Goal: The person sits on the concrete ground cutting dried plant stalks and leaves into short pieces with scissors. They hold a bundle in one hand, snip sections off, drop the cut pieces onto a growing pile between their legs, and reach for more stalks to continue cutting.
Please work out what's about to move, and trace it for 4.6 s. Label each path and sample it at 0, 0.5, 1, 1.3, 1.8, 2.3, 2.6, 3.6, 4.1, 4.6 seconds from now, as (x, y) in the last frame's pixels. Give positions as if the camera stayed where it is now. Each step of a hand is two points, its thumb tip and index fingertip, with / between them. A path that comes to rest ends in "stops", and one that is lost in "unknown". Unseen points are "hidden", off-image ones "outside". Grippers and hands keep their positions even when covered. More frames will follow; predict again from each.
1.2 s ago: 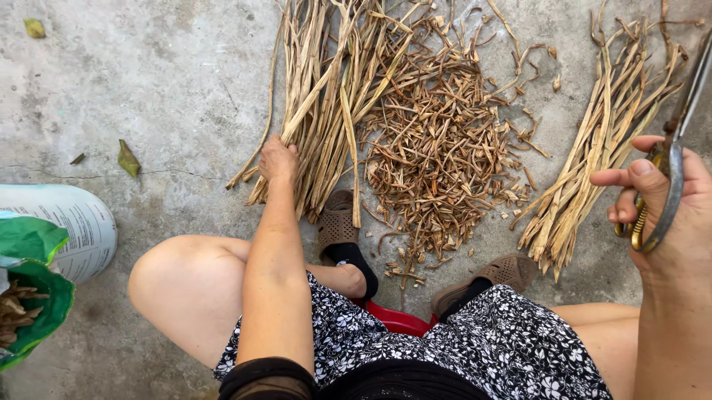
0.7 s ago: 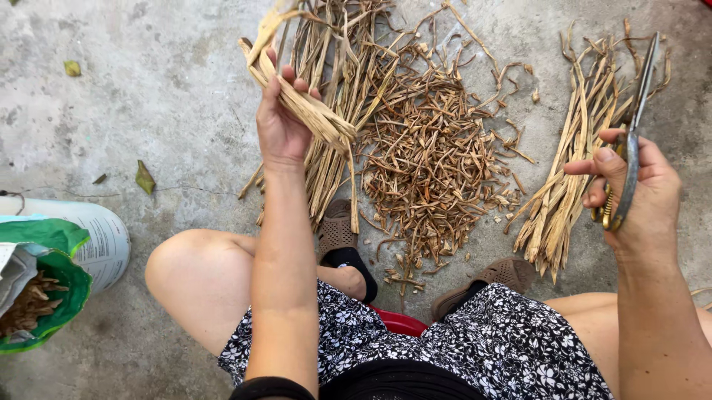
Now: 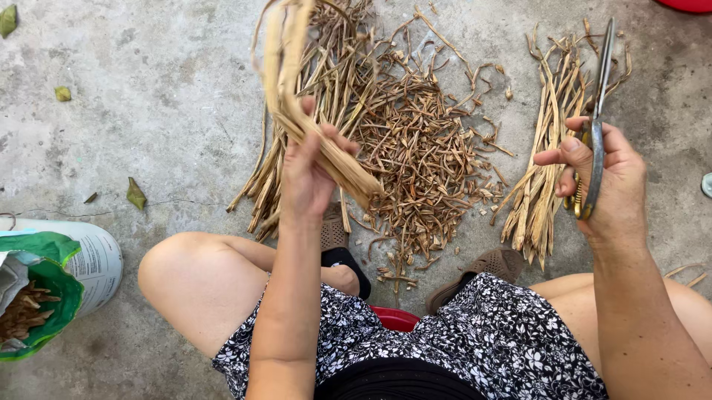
large metal scissors: (595, 126) (443, 186) (508, 148) (490, 152) (523, 141) (520, 144) (536, 149) (486, 195) (466, 194) (465, 187)
handful of dried plant stalks: (306, 128) (401, 170) (443, 175) (451, 191) (445, 201) (443, 205) (440, 205) (384, 178) (382, 177) (422, 197)
left hand: (314, 133)/(318, 106) (393, 162)/(409, 159) (425, 186)/(427, 197) (473, 227)/(461, 167) (454, 212)/(464, 197) (461, 222)/(467, 205) (457, 218)/(460, 202) (411, 190)/(410, 181) (408, 181)/(407, 161) (444, 201)/(443, 183)
right hand: (568, 138)/(570, 124) (447, 233)/(455, 165) (469, 186)/(486, 146) (461, 199)/(476, 150) (488, 179)/(508, 142) (488, 178)/(498, 144) (494, 176)/(503, 137) (482, 230)/(480, 178) (451, 240)/(469, 180) (438, 224)/(468, 171)

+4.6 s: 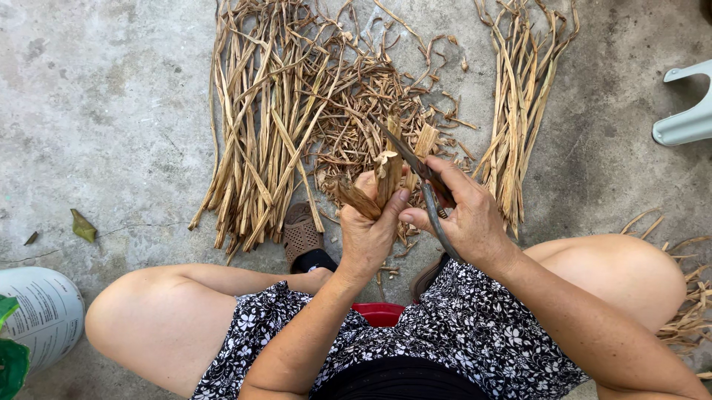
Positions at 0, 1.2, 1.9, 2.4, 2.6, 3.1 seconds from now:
large metal scissors: (424, 176) (464, 169) (463, 151) (418, 180) stops
handful of dried plant stalks: (382, 191) (394, 191) (397, 200) (363, 182) (364, 186) (356, 185)
left hand: (404, 192)/(402, 173) (415, 202)/(422, 197) (414, 205)/(425, 184) (375, 184)/(384, 178) (386, 187)/(381, 180) (376, 181)/(367, 159)
right hand: (401, 217)/(425, 157) (429, 192)/(444, 157) (429, 186)/(439, 148) (395, 227)/(413, 163) (397, 220)/(407, 170) (391, 227)/(408, 167)

